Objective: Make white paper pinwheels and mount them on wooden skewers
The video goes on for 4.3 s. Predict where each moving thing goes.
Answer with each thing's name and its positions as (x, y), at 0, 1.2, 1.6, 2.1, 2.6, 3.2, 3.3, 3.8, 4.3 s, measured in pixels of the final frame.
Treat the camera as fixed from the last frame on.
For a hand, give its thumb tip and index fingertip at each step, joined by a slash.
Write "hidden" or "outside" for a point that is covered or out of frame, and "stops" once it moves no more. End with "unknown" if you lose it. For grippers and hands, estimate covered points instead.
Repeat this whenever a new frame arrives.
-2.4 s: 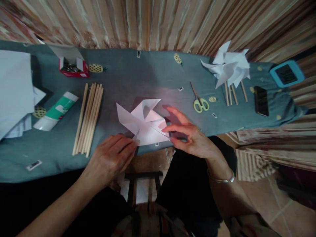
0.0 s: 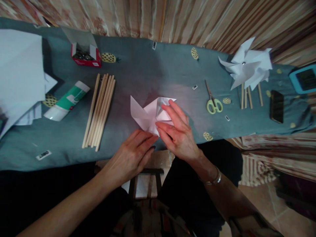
left hand: (153, 149)/(159, 138) (153, 149)/(160, 139) (153, 148)/(160, 138) (152, 149)/(160, 139) (143, 144)/(154, 136) (151, 137)/(159, 129) (151, 138)/(159, 130) (150, 137)/(159, 129) (143, 133)/(152, 126)
right hand: (160, 128)/(154, 127) (159, 127)/(153, 122) (159, 126)/(153, 122) (159, 128)/(152, 122) (160, 127)/(151, 123) (161, 125)/(150, 121) (161, 125)/(150, 121) stops

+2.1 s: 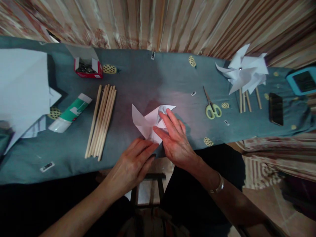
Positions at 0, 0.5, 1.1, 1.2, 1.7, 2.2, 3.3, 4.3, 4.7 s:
white paper pinwheel: (153, 126) (152, 126) (153, 126) (154, 126) (154, 126) (153, 126) (152, 127) (152, 125) (141, 127)
left hand: (154, 157)/(162, 147) (145, 153)/(155, 145) (152, 146)/(160, 137) (152, 146)/(160, 138) (152, 145)/(160, 137) (145, 142)/(153, 135) (120, 151)/(128, 143) (152, 130)/(156, 122) (147, 131)/(146, 125)
right hand: (160, 135)/(153, 129) (161, 135)/(152, 130) (162, 132)/(151, 129) (162, 132)/(151, 129) (163, 132)/(154, 128) (161, 134)/(153, 129) (160, 137)/(152, 130) (162, 132)/(154, 126) (153, 138)/(143, 124)

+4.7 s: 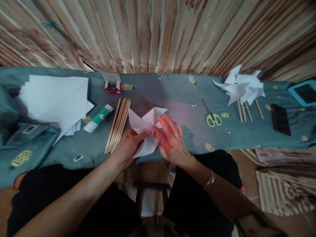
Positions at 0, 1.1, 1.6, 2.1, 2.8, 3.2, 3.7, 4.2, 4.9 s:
white paper pinwheel: (150, 130) (150, 128) (150, 128) (151, 129) (154, 134) (155, 134) (152, 132) (153, 132) (137, 123)
left hand: (155, 131)/(154, 128) (155, 130)/(152, 127) (153, 130)/(152, 126) (153, 132)/(150, 127) (158, 138)/(154, 133) (156, 137)/(153, 132) (155, 135)/(151, 129) (155, 135)/(151, 130) (137, 125)/(135, 119)
right hand: (159, 140)/(151, 128) (159, 142)/(150, 128) (160, 143)/(150, 129) (170, 130)/(174, 112) (155, 136)/(159, 125) (155, 135)/(160, 127) (159, 131)/(160, 120) (160, 129)/(161, 122) (173, 117)/(173, 113)

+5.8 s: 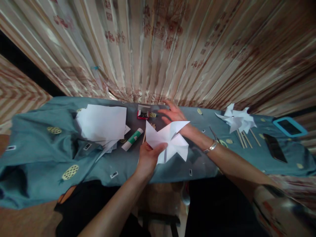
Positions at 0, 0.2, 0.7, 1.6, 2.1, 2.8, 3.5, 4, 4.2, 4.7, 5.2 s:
white paper pinwheel: (168, 142) (168, 143) (158, 138) (158, 138) (167, 143) (170, 143) (171, 145) (175, 149) (177, 154) stops
left hand: (171, 144)/(166, 138) (170, 144)/(165, 139) (160, 138)/(156, 134) (161, 139)/(157, 134) (169, 143)/(163, 139) (172, 143)/(167, 140) (174, 146)/(168, 142) (178, 150)/(172, 147) (180, 155)/(174, 152) stops
right hand: (163, 118)/(157, 113) (155, 115)/(149, 113) (144, 115)/(143, 115) (151, 111)/(150, 113) (189, 151)/(184, 152) (187, 148)/(184, 146) (186, 148)/(187, 149) (188, 148)/(187, 149) (190, 148)/(188, 149) (194, 146)/(191, 146) (188, 150)/(184, 149)

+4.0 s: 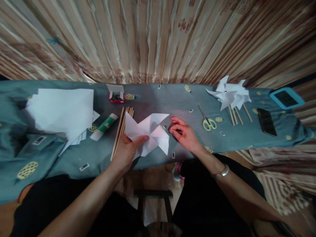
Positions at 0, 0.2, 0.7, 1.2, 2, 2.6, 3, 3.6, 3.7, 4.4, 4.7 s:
white paper pinwheel: (149, 135) (151, 140) (152, 139) (152, 138) (152, 138) (154, 137) (153, 138) stops
metal thumbtack: (169, 130) (170, 131) (171, 132) (169, 132) (172, 133) (158, 144) (156, 140) stops
left hand: (151, 136)/(147, 132) (153, 141)/(150, 138) (154, 140)/(151, 139) (155, 139)/(150, 137) (154, 139)/(151, 137) (157, 138)/(153, 136) (157, 139)/(154, 137) stops
right hand: (171, 131)/(169, 133) (172, 132)/(171, 133) (176, 129)/(173, 129) (170, 133)/(166, 133) (175, 134)/(170, 134) (160, 146)/(156, 148) (159, 143)/(157, 141) stops

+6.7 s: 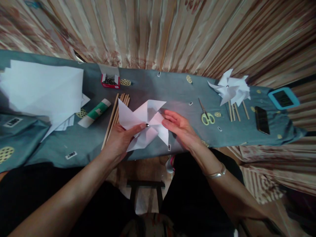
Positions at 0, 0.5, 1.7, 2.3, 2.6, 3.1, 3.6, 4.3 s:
white paper pinwheel: (147, 124) (151, 129) stops
metal thumbtack: (147, 125) (152, 130) stops
left hand: (148, 124)/(144, 119) (153, 129)/(150, 125) (152, 129)/(148, 127) (152, 130)/(148, 127) (152, 130)/(147, 127) (152, 131)/(148, 128) stops
right hand: (160, 122)/(162, 112) (152, 131)/(153, 118) (151, 130)/(158, 120) (152, 131)/(157, 121) (152, 131)/(156, 119) (152, 131)/(156, 120) (151, 131)/(155, 121) (151, 131)/(156, 123)

